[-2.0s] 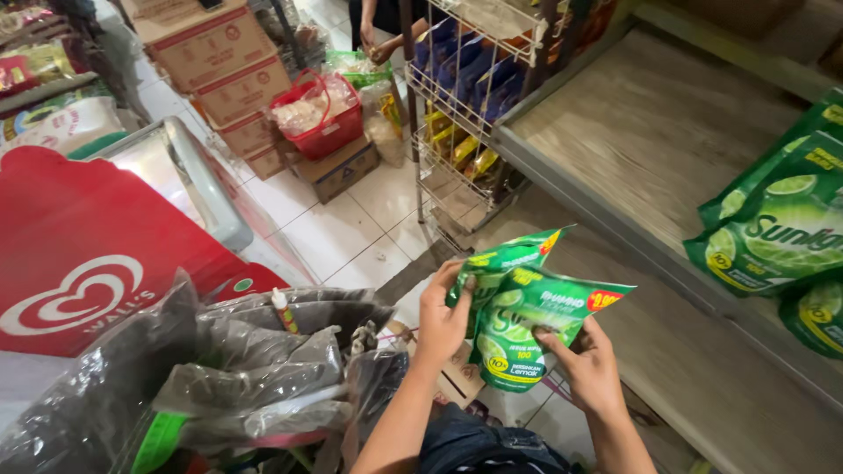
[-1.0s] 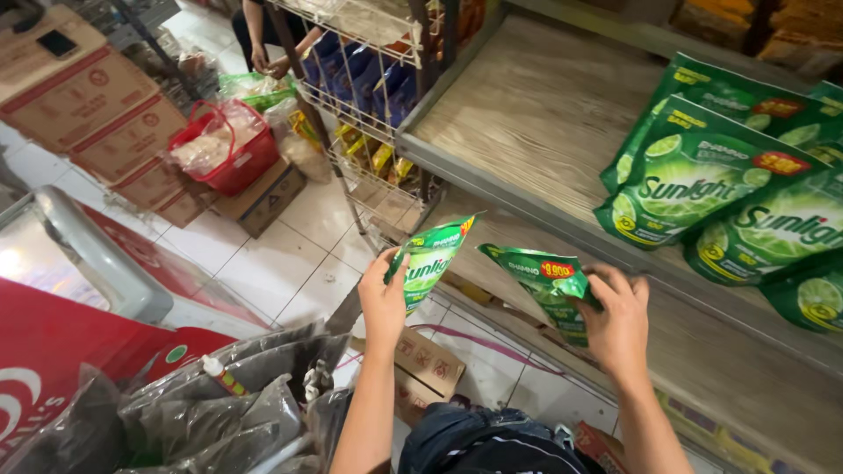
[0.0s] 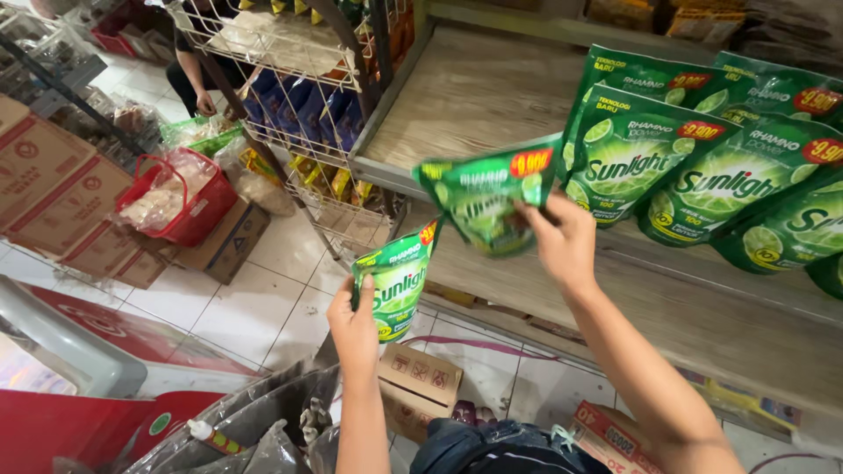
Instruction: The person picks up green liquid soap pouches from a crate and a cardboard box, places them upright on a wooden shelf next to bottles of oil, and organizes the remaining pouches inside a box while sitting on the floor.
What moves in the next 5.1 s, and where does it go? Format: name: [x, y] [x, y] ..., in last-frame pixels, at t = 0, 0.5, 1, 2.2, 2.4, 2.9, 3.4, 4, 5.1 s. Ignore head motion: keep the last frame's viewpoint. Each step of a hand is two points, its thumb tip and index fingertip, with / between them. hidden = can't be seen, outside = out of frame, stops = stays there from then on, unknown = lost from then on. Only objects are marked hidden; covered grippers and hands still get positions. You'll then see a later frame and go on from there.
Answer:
large green Sunlight soap pouch: [490, 198] [501, 133] [500, 119] [516, 91] [514, 89] [557, 79] [557, 79] [557, 79] hidden
large green Sunlight soap pouch: [396, 283] [400, 296] [418, 301] [432, 300] [432, 298] [470, 246] [520, 157] [520, 128] hidden
left hand: [369, 278]/[371, 271] [374, 289]/[375, 283] [393, 294]/[397, 289] [407, 294]/[411, 287] [404, 291]/[409, 283] [445, 221]/[449, 212] [489, 118]/[496, 122] [519, 144]/[479, 96] outside
right hand: [523, 205]/[516, 195] [520, 149]/[516, 153] [504, 180]/[544, 149] [507, 167]/[481, 141] [501, 171]/[480, 146] [515, 243]/[509, 223] [567, 155]/[566, 139] [527, 177]/[544, 133] outside

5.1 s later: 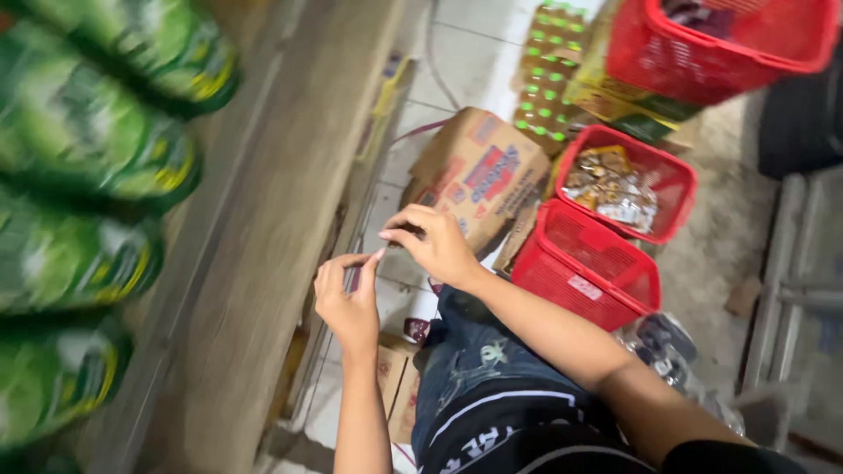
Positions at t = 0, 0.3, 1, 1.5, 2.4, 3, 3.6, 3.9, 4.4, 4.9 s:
brown cardboard box of soap pouches: [394, 388] [394, 388] [394, 388] [394, 388] [394, 388] [394, 388] [394, 388] [394, 388] [394, 388] [413, 372]
left hand: [374, 256]/[366, 259] [449, 198]/[454, 195] [506, 174]/[488, 173] [546, 159]/[550, 159] [528, 168]/[516, 131] [384, 273]/[331, 266] [374, 436]/outside [389, 410]/[383, 445] [420, 377]/[417, 402] [422, 368]/[429, 386]
right hand: [389, 234]/[390, 230] [488, 193]/[485, 187] [563, 155]/[564, 161] [575, 182]/[577, 176] [573, 166]/[590, 148] [380, 206]/[362, 168] [359, 418]/[332, 411] [345, 408]/[324, 421] [379, 375]/[365, 401] [404, 363]/[388, 380]

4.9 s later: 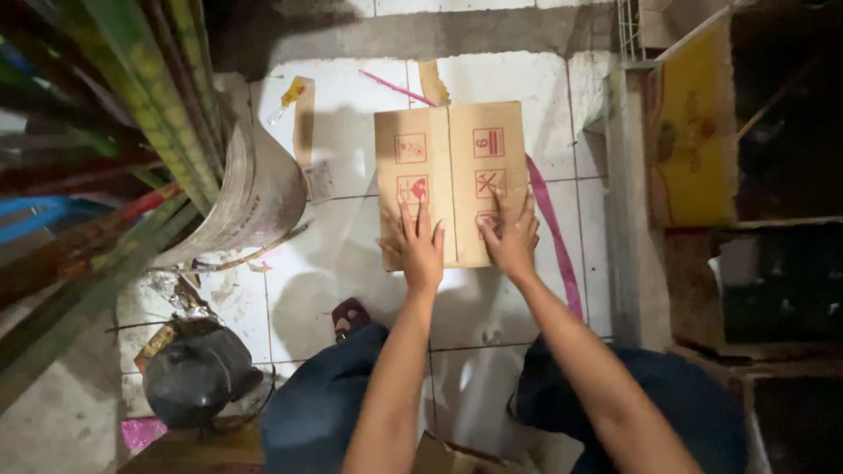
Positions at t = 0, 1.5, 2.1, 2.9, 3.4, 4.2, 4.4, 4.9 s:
brown cardboard box of soap pouches: [452, 184] [457, 180] [460, 184] [462, 182] [456, 170] [470, 176] [466, 177] [462, 174]
left hand: [444, 226]/[423, 200] [428, 286]/[426, 244] [434, 280]/[381, 230] [434, 273]/[399, 215] [439, 263]/[404, 218] [427, 277]/[459, 239] [396, 256]/[407, 223] [379, 232]/[366, 202]
right hand: [477, 224]/[498, 189] [504, 276]/[546, 249] [493, 250]/[536, 225] [506, 263]/[535, 236] [474, 250]/[537, 210] [478, 267]/[477, 232] [513, 250]/[521, 217] [519, 247]/[534, 195]

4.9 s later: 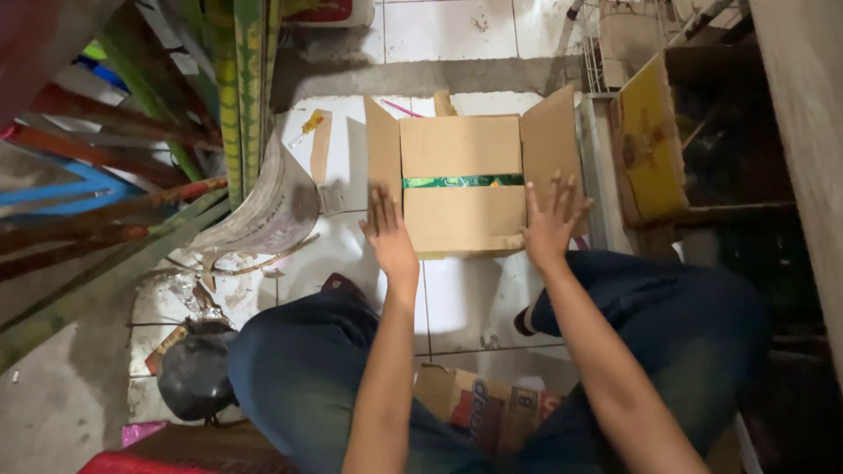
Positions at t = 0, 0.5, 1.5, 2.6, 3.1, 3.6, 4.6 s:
brown cardboard box of soap pouches: [462, 183] [460, 178] [462, 229] [460, 182] [460, 163] [484, 174] [501, 182]
left hand: [399, 218]/[389, 190] [438, 232]/[420, 196] [448, 262]/[436, 214] [451, 224]/[440, 196] [450, 221]/[438, 191] [463, 221]/[449, 192] [468, 229]/[450, 204]
right hand: [520, 232]/[530, 184] [488, 232]/[521, 183] [490, 275]/[492, 231] [499, 162]/[503, 149] [487, 127]/[491, 90] [493, 233]/[518, 183] [491, 264]/[515, 215]

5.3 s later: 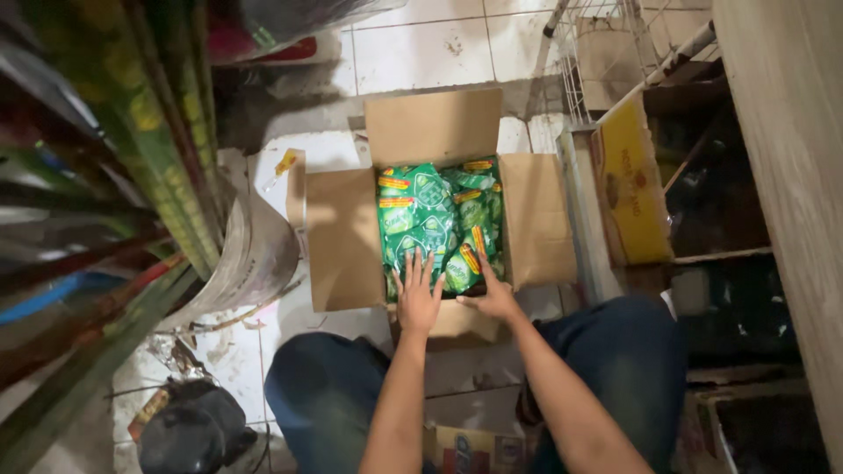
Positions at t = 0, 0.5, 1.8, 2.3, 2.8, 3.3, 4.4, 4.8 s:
brown cardboard box of soap pouches: [441, 229] [437, 218] [438, 229] [404, 214] stops
small green Sunlight soap pouch: [462, 269] [462, 269] [462, 269] [467, 268] [479, 280] [437, 388] [610, 409] [589, 363]
small green Sunlight soap pouch: [478, 246] [478, 246] [478, 246] [479, 245] [475, 245] [426, 285] [520, 232] [512, 218]
left hand: [443, 276]/[431, 251] [434, 265]/[422, 241] [448, 287]/[440, 249] [448, 282]/[438, 246] [469, 306]/[440, 243] [437, 379]/[433, 309] [527, 315]/[511, 267] [507, 302]/[501, 253]
right hand: [458, 301]/[482, 249] [460, 294]/[479, 245] [464, 284]/[490, 247] [470, 268]/[489, 255] [503, 271]/[505, 261] [483, 317]/[488, 292] [536, 367]/[600, 292] [532, 340]/[565, 280]

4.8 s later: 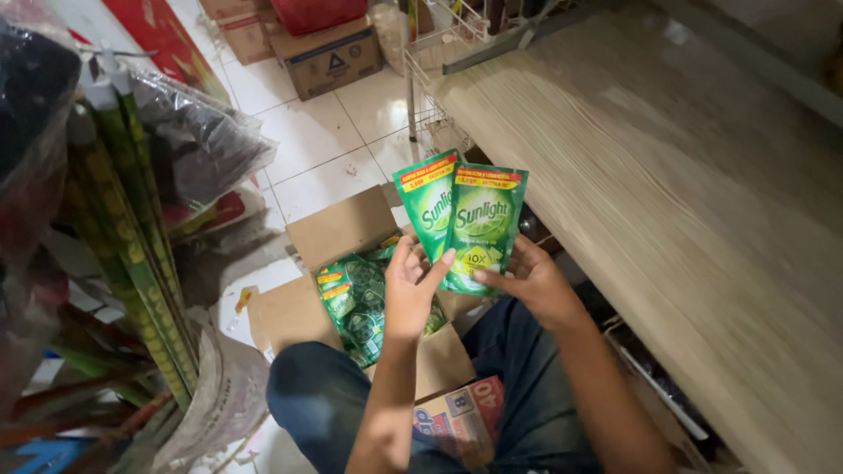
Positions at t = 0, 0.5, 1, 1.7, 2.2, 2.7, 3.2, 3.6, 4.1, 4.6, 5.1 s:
small green Sunlight soap pouch: [482, 229] [480, 199] [541, 29] outside outside outside outside outside outside hidden hidden
small green Sunlight soap pouch: [429, 204] [424, 193] [439, 123] [477, 100] [487, 109] [477, 97] [537, 3] outside outside [537, 0] hidden
left hand: [451, 256]/[435, 231] [426, 228]/[436, 217] [429, 151]/[434, 144] [461, 122]/[467, 119] [471, 128]/[476, 128] [457, 114]/[464, 113] [503, 48]/outside [531, 69]/[527, 25] [530, 71]/[525, 30] [502, 97]/[492, 65] [366, 229]/[363, 219]
right hand: [480, 277]/[482, 233] [479, 233]/[472, 207] [531, 83]/[542, 67] [541, 29]/[551, 26] [538, 15]/[550, 15] [516, 75]/[503, 67] [533, 23]/[535, 50] [536, 30]/[547, 30] [539, 43]/[546, 47] [551, 3]/outside [373, 217]/[372, 209]

